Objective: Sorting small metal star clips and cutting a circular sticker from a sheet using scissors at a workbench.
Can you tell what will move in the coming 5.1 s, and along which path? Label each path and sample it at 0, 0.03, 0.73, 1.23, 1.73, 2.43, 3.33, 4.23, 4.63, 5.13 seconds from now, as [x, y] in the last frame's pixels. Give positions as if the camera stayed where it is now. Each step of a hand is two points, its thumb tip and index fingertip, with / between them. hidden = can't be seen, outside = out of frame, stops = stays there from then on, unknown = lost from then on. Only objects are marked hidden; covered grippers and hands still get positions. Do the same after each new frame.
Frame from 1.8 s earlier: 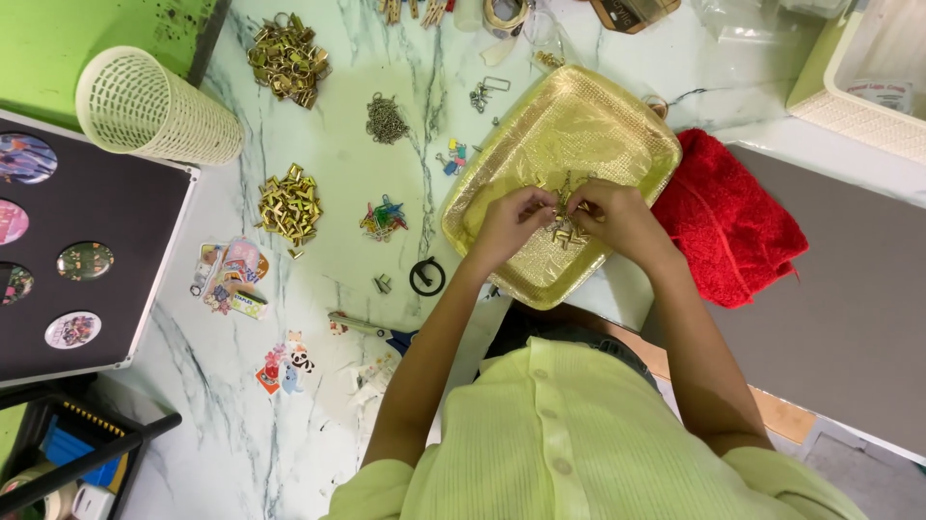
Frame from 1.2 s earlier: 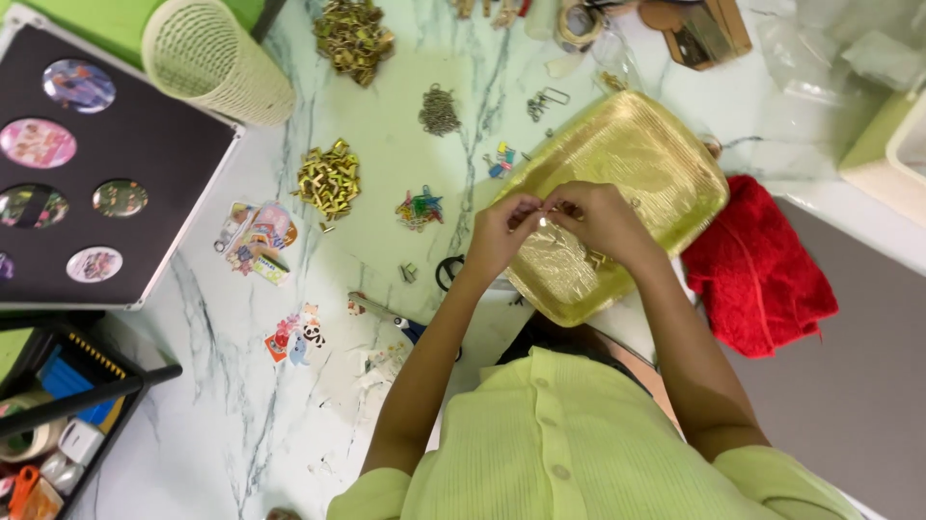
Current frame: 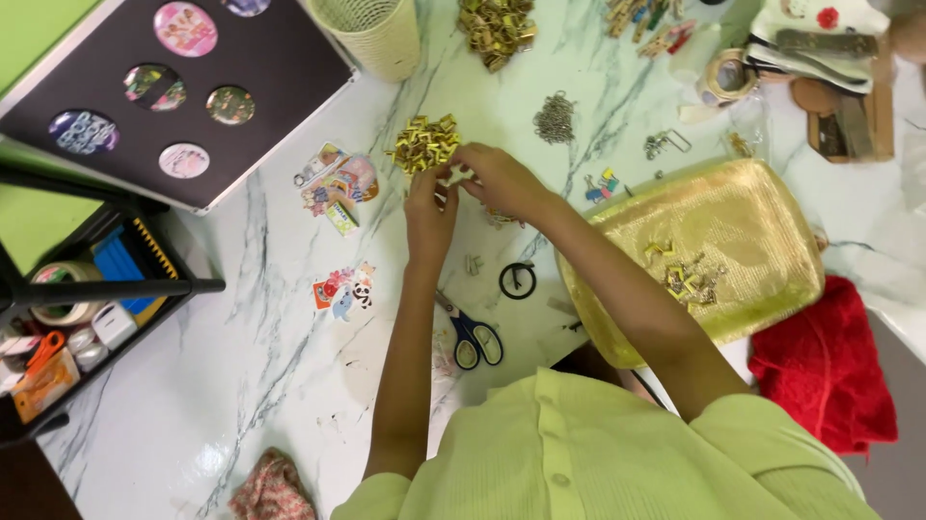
bunch of small silver clips: hidden hidden hidden hidden [689, 281] [690, 273] [702, 270] [683, 281] [686, 284] [692, 251]
left hand: [454, 188]/[448, 166] [462, 189]/[456, 169] [652, 259]/[687, 254] [647, 273]/[647, 268] [680, 285]/[676, 279] [687, 273]/[682, 265] [698, 271]/[697, 265] [677, 288]/[690, 276] [677, 293]/[691, 278] [685, 256]/[695, 243]
right hand: [464, 183]/[454, 164] [470, 187]/[463, 167] [701, 296]/[707, 278] [684, 306]/[695, 285] [699, 302]/[707, 294] [707, 291]/[714, 284] [711, 280]/[720, 276] [692, 296]/[707, 285] [695, 298]/[707, 295] [694, 281]/[701, 265]

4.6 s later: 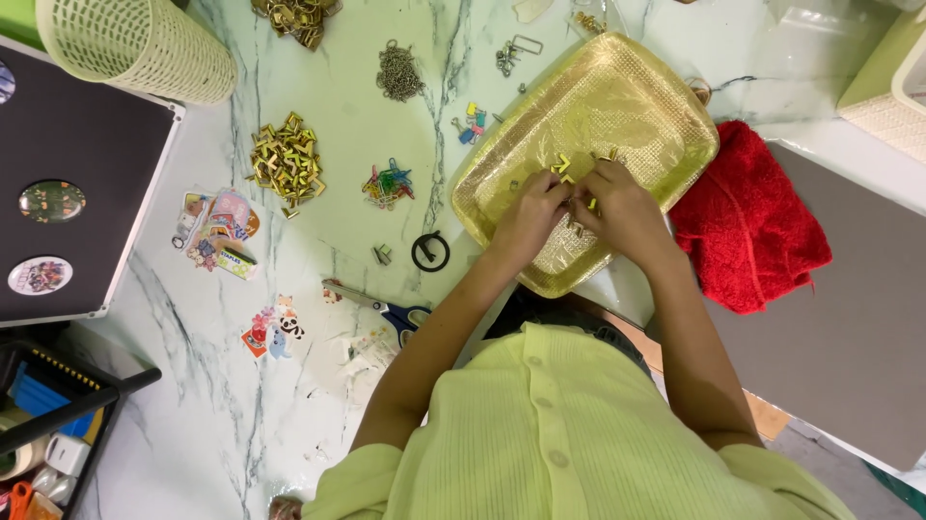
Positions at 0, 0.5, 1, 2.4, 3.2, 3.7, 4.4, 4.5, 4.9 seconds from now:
bunch of small silver clips: [566, 198] [550, 167] [408, 107] hidden hidden hidden hidden hidden hidden
bunch of small silver clips: hidden hidden hidden hidden [585, 170] [577, 191] [554, 182] [525, 162] [403, 91]
left hand: [563, 210]/[569, 190] [545, 175]/[549, 158] [409, 109]/[407, 91] [566, 173]/[591, 160] [581, 183]/[593, 171] [572, 204]/[578, 190] [550, 192]/[549, 181] [521, 176]/[516, 170] [408, 103]/[400, 98]
right hand: [577, 208]/[586, 200] [563, 195]/[564, 176] [422, 121]/[423, 111] [602, 176]/[610, 166] [611, 196]/[614, 175] [602, 190]/[612, 177] [570, 187]/[577, 172] [540, 174]/[545, 158] [417, 111]/[421, 98]

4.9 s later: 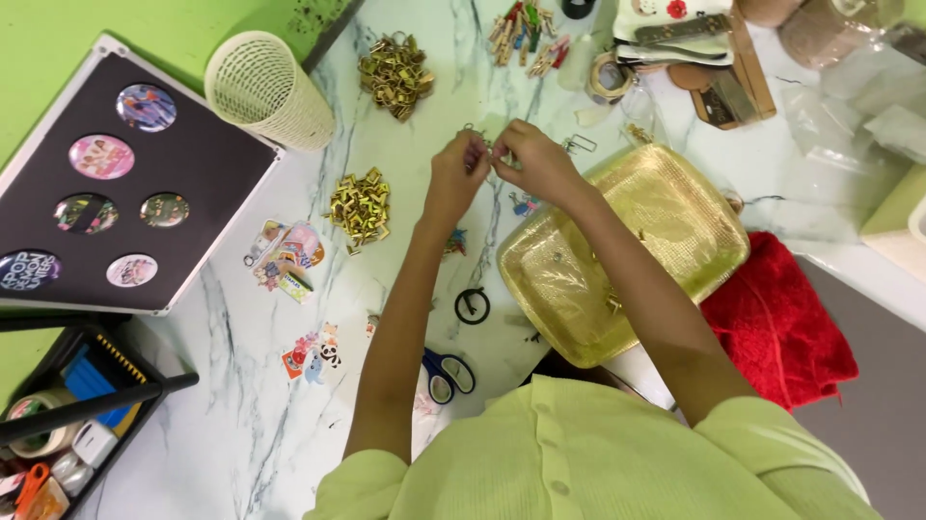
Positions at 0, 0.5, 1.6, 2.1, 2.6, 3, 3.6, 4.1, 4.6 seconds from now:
bunch of small silver clips: [488, 147] [467, 151] hidden hidden hidden hidden hidden hidden hidden
bunch of gold metal corners: hidden hidden [610, 256] [598, 243] [594, 246] [588, 245] [554, 241] [369, 223] hidden
left hand: [490, 158]/[483, 152] [460, 161]/[461, 144] [599, 251]/[604, 236] [587, 247]/[587, 239] [573, 261]/[584, 241] [565, 256]/[579, 241] [549, 252]/[548, 246] [368, 230]/[361, 226] [398, 234]/[391, 222]
right hand: [496, 165]/[501, 155] [482, 159]/[482, 149] [622, 247]/[624, 233] [611, 252]/[612, 241] [601, 251]/[602, 241] [595, 252]/[598, 245] [559, 247]/[560, 237] [378, 227]/[375, 220] [403, 227]/[390, 216]

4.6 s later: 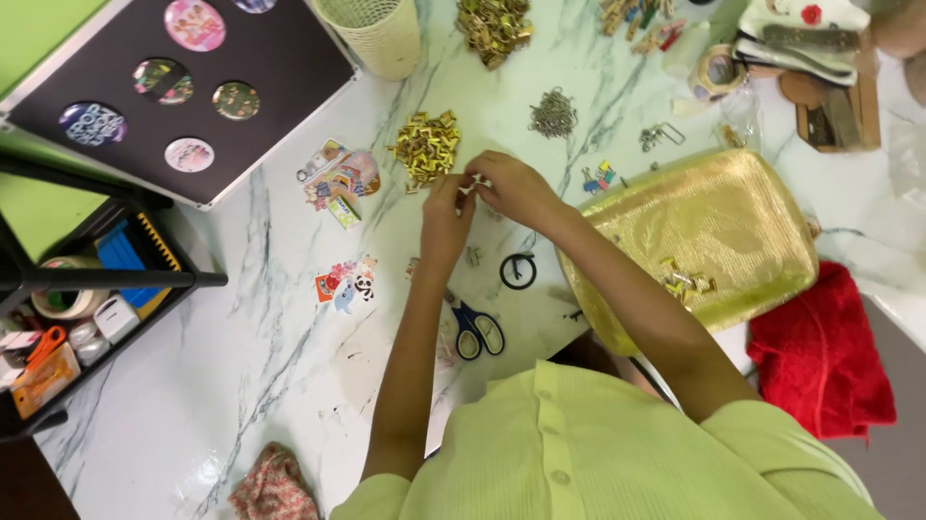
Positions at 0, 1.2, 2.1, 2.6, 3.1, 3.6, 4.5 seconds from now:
left hand: [472, 192]/[469, 178] [658, 269]/[683, 266] [701, 292]/[711, 281] [709, 286]/[705, 278] [702, 274]/[700, 270] [679, 273]/[679, 264] [645, 220]/[651, 213]
right hand: [479, 187]/[470, 172] [716, 296]/[723, 281] [712, 300]/[732, 283] [722, 302]/[731, 294] [712, 290]/[718, 279] [699, 294]/[711, 292] [636, 258]/[642, 240]

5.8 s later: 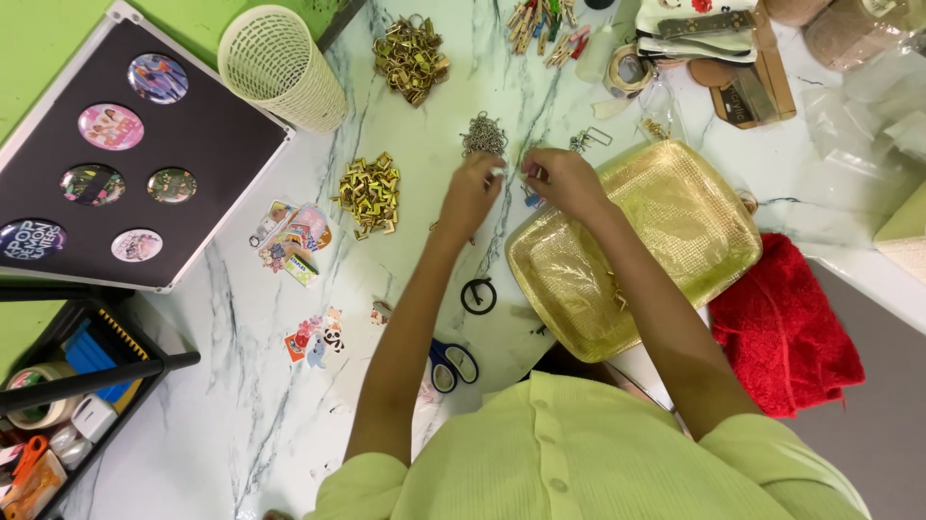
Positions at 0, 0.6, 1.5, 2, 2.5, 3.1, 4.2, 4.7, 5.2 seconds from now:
small silver metal clip: hidden hidden hidden hidden hidden hidden hidden [622, 273] [624, 241]
left hand: [499, 175]/[503, 164] [539, 207]/[533, 176] [553, 189]/[565, 181] [578, 182]/[582, 153] [576, 154]/[580, 126] [610, 274]/[621, 257] [618, 289]/[623, 276] [618, 292]/[617, 283] [614, 262]/[625, 236]
right hand: [529, 183]/[526, 173] [548, 184]/[538, 173] [620, 253]/[616, 240] [590, 186]/[591, 173] [590, 146]/[585, 139] [634, 267]/[634, 257] [631, 290]/[637, 280] [632, 292]/[636, 276] [629, 256]/[640, 246]

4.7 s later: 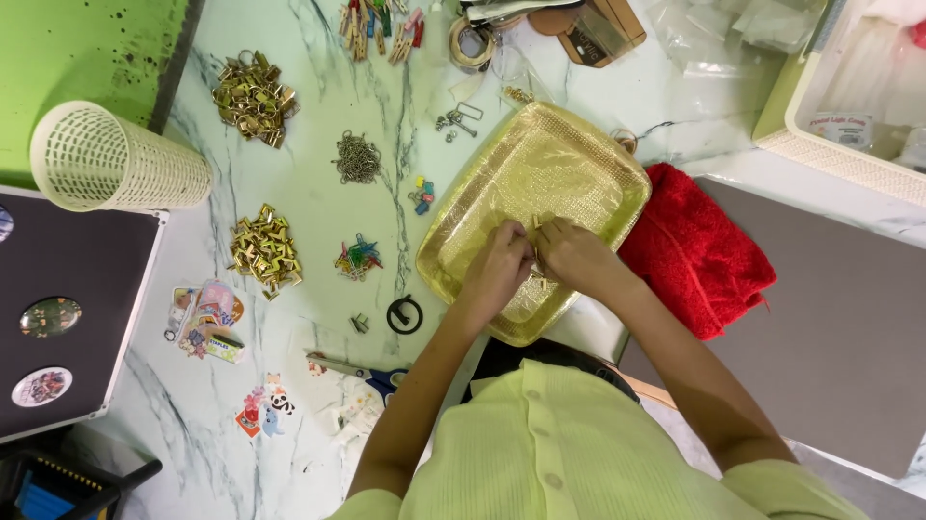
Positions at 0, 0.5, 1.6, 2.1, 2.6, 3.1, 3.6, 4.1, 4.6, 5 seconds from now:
small silver metal clip: [530, 243] [516, 213] [495, 177] hidden hidden hidden hidden hidden hidden hidden
bunch of gold metal corners: [535, 274] [535, 274] [535, 274] [535, 274] [535, 274] [553, 284] [550, 274] [500, 260] [323, 256] [247, 271]
left hand: [531, 262]/[527, 254] [515, 236]/[517, 207] [495, 167]/[498, 165] [516, 267]/[521, 252] [525, 254]/[525, 248] [549, 303]/[547, 268] [545, 282]/[537, 263] [498, 265]/[496, 254] [335, 255]/[329, 246] [272, 273]/[260, 263]
right hand: [545, 257]/[543, 241] [525, 227]/[532, 214] [512, 215]/[502, 198] [536, 247]/[527, 229] [541, 256]/[538, 242] [564, 291]/[554, 258] [559, 276]/[554, 259] [517, 257]/[511, 244] [347, 242]/[339, 232] [275, 255]/[261, 249]

